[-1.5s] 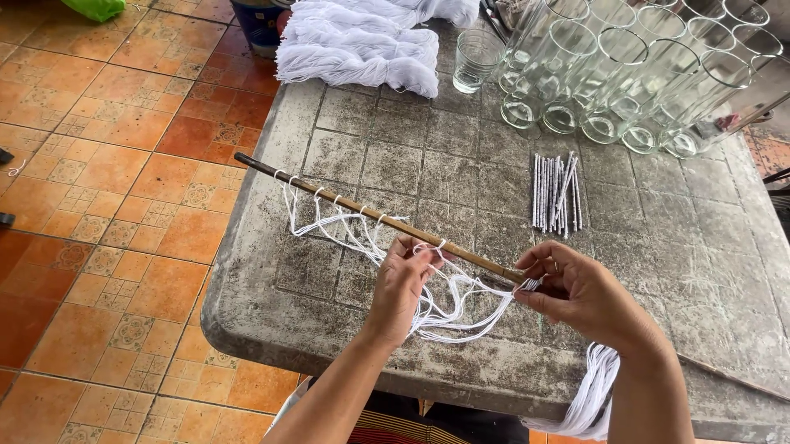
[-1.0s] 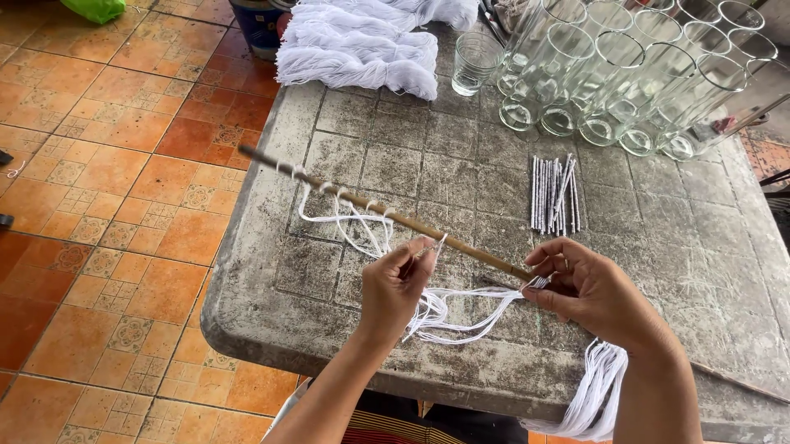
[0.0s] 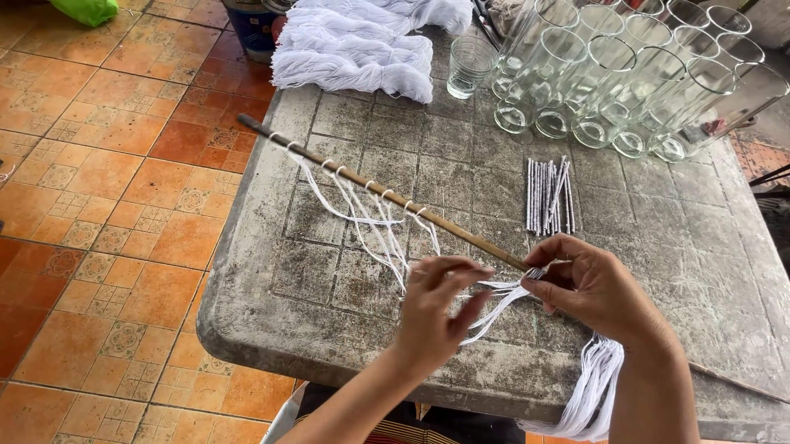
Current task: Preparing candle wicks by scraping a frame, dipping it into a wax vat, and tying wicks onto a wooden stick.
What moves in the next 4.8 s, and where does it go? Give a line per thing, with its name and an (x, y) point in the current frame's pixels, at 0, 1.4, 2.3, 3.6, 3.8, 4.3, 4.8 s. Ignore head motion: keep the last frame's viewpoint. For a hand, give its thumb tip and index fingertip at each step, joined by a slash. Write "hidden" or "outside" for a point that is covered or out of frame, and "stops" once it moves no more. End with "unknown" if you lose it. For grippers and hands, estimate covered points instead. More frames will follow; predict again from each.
wooden stick: (397, 200) (384, 210) (381, 202) (373, 196) (381, 194) (368, 198) (360, 191)
draped white wick strings: (389, 247) (387, 250) (373, 254) (379, 254) (375, 249) (369, 250) (364, 248)
left hand: (486, 293)/(482, 274) (439, 258)/(449, 262) (490, 293)/(494, 286) (460, 282)/(467, 277) (422, 262)/(438, 263) (485, 297)/(490, 291) (474, 287)/(480, 280)
right hand: (529, 293)/(526, 270) (528, 300)/(520, 273) (495, 281)/(492, 269) (499, 284)/(493, 277) (504, 284)/(497, 276) (491, 288)/(487, 272) (494, 283)/(490, 278)

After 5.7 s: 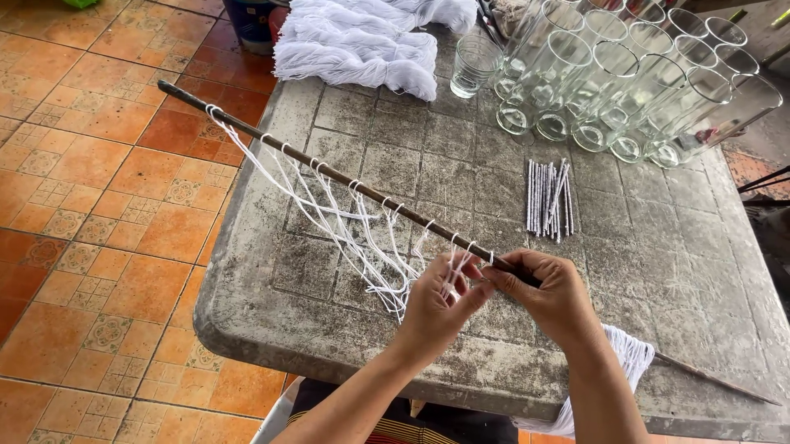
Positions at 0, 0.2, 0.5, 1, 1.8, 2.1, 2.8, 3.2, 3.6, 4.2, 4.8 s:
wooden stick: (351, 184) (352, 181) (357, 190) (354, 198) (351, 210) (346, 228) (418, 187) (415, 199) (406, 202) (379, 165) (417, 186)
draped white wick strings: (360, 241) (361, 240) (362, 244) (361, 247) (366, 254) (371, 266) (432, 256) (423, 259) (420, 262) (408, 241) (420, 226)
left hand: (487, 287)/(480, 277) (488, 293)/(488, 290) (459, 277)/(461, 280) (450, 272)/(458, 279) (438, 263)/(460, 265) (461, 279)/(475, 293) (509, 374)/(525, 310) (541, 329)/(550, 249) (557, 330)/(562, 250) (553, 321)/(541, 297) (505, 285)/(502, 209)
right hand: (489, 279)/(486, 278) (486, 277)/(483, 274) (490, 279)/(488, 275) (500, 287)/(502, 289) (508, 271)/(518, 288) (518, 256)/(526, 280) (657, 219)/(644, 259) (639, 233)/(629, 270) (616, 229)/(607, 264) (688, 204)/(670, 245) (657, 209)/(644, 242)

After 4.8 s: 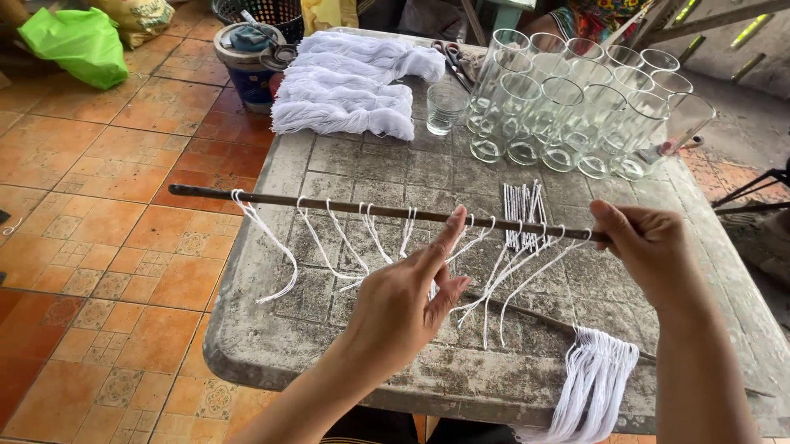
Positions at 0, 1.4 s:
wooden stick: (395, 212) (419, 224)
draped white wick strings: (401, 247) (427, 261)
left hand: (466, 285)/(449, 219) (423, 285)/(386, 224)

